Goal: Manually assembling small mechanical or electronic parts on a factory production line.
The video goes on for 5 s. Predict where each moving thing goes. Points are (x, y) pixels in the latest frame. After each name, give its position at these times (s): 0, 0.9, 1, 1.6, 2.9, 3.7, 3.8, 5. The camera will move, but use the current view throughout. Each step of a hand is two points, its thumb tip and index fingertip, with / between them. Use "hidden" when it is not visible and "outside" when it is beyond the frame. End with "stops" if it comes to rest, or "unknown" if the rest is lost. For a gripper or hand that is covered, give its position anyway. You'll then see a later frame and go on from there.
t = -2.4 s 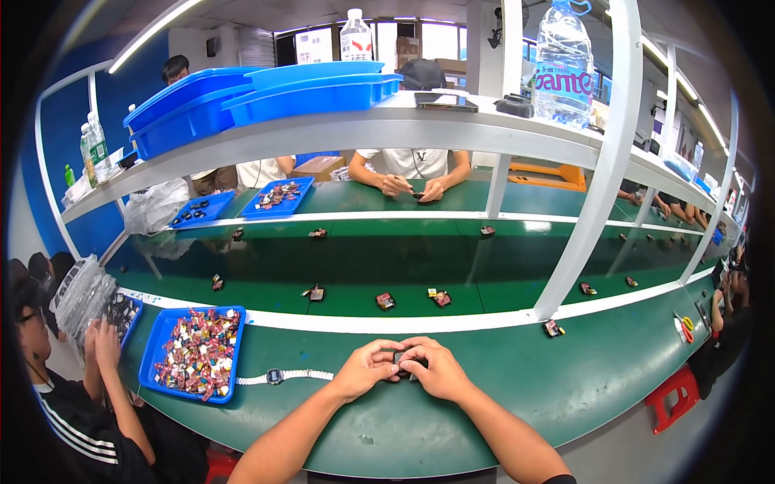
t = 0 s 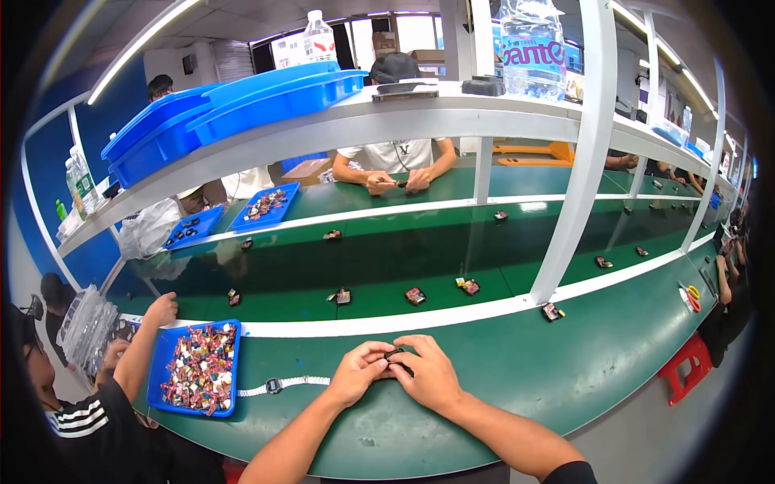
small black electronic module: (392, 357) (394, 355) (394, 356) (392, 359) (408, 350) (575, 269) (575, 270) (565, 276)
small black electronic module: (469, 286) (469, 286) (469, 286) (469, 286) (469, 286) (469, 286) (469, 286) (570, 316)
left hand: (386, 360)/(391, 348) (385, 362)/(390, 348) (384, 361)/(389, 347) (385, 359)/(392, 345) (391, 356)/(394, 337) (398, 369)/(408, 363) (399, 374)/(408, 370) (400, 363)/(410, 360)
right hand: (396, 365)/(396, 358) (395, 366)/(392, 358) (395, 367)/(391, 359) (403, 360)/(400, 354) (411, 362)/(408, 346) (573, 274)/(574, 268) (561, 273)/(561, 267) (596, 310)/(597, 310)

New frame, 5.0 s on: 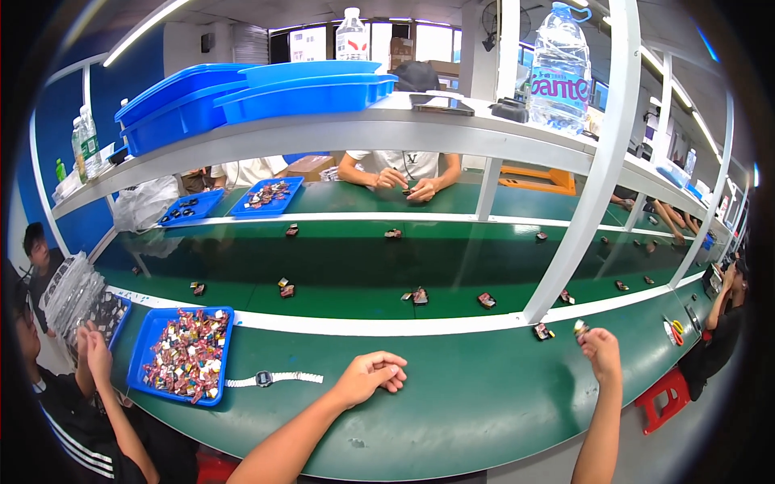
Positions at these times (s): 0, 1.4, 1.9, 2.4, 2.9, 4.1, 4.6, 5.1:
small black electronic module: (581, 330) (386, 358) (387, 358) (391, 361) stops
left hand: (396, 368)/(405, 365) (382, 358)/(389, 344) (382, 365)/(392, 349) (381, 364)/(392, 351) (379, 360)/(389, 351) (378, 361)/(385, 350) (379, 357)/(388, 346) (382, 359)/(392, 348)
right hand: (585, 334)/(586, 335) (393, 363)/(390, 355) (395, 368)/(393, 361) (392, 373)/(391, 366) (389, 370)/(387, 364) (389, 368)/(385, 361) (393, 364)/(391, 356) (393, 363)/(393, 358)

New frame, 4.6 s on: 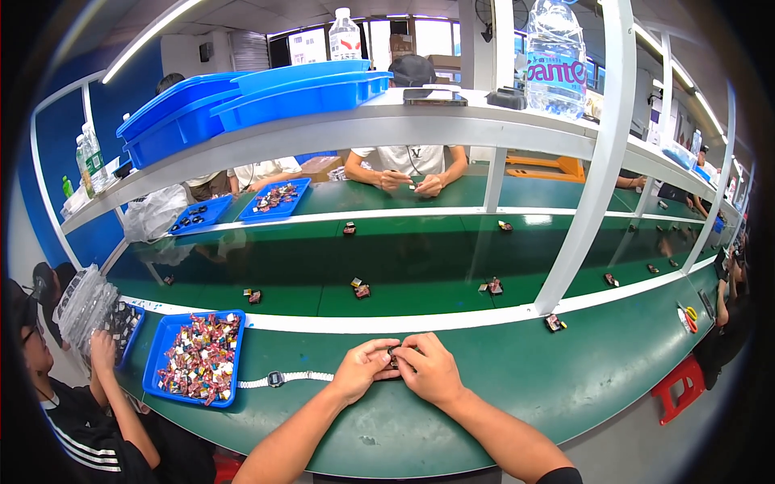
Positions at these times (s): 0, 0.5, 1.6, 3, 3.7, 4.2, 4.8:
small black electronic module: (395, 358) (397, 356) (493, 290) stops
small black electronic module: (494, 287) (494, 287) (512, 282) (395, 357) (404, 362) (403, 358) (404, 354)
left hand: (388, 354)/(397, 343) (391, 355)/(400, 344) (393, 353)/(400, 342) (398, 366)/(407, 352) (396, 368)/(404, 356) (389, 360)/(398, 353) (388, 357)/(397, 351)
right hand: (401, 361)/(399, 353) (402, 360)/(401, 354) (513, 292)/(525, 279) (407, 369)/(407, 363) (406, 376)/(402, 371) (401, 374)/(399, 366) (401, 372)/(397, 361)

